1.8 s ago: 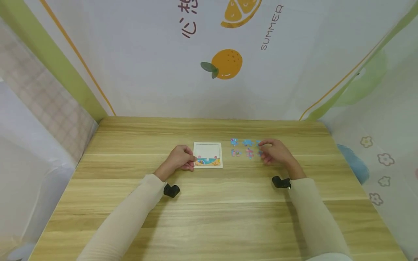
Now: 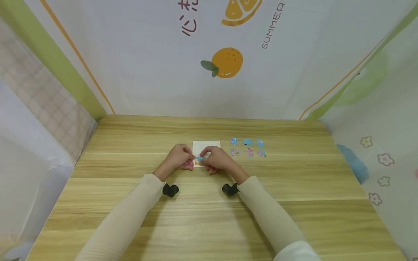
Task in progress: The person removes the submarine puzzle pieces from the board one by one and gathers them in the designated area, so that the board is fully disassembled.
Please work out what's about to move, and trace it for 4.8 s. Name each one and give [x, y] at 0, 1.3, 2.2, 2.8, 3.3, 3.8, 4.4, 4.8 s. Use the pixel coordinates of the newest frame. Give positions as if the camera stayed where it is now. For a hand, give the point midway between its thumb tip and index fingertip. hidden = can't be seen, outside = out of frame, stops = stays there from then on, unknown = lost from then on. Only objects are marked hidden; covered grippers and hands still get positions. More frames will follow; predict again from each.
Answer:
orange and blue corner puzzle piece: [199, 159] [217, 157] [238, 163] [237, 164] hidden hidden hidden hidden
right hand: [197, 161] [216, 157] [235, 163] [234, 162] [222, 157] [208, 159] stops

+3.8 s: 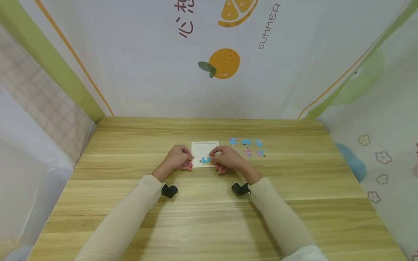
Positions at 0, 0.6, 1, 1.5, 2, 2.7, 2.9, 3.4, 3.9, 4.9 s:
blue edge puzzle piece: [205, 160] [205, 160] [205, 160] [227, 156] [246, 163] [250, 165] [250, 166] [251, 166] [250, 166] hidden
right hand: [207, 159] [205, 162] [206, 162] [228, 157] [247, 163] [250, 165] [250, 164] [250, 164] [250, 164] [225, 156]

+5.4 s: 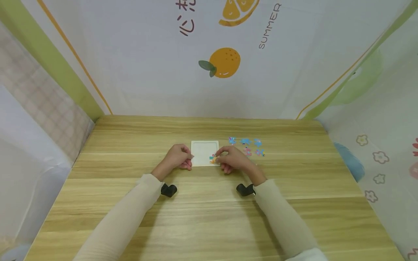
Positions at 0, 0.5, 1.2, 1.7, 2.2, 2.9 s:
yellow-orange corner puzzle piece: [214, 159] [214, 158] [220, 153] [242, 154] [262, 158] [263, 163]
right hand: [213, 159] [212, 161] [218, 156] [240, 154] [259, 158] [261, 163]

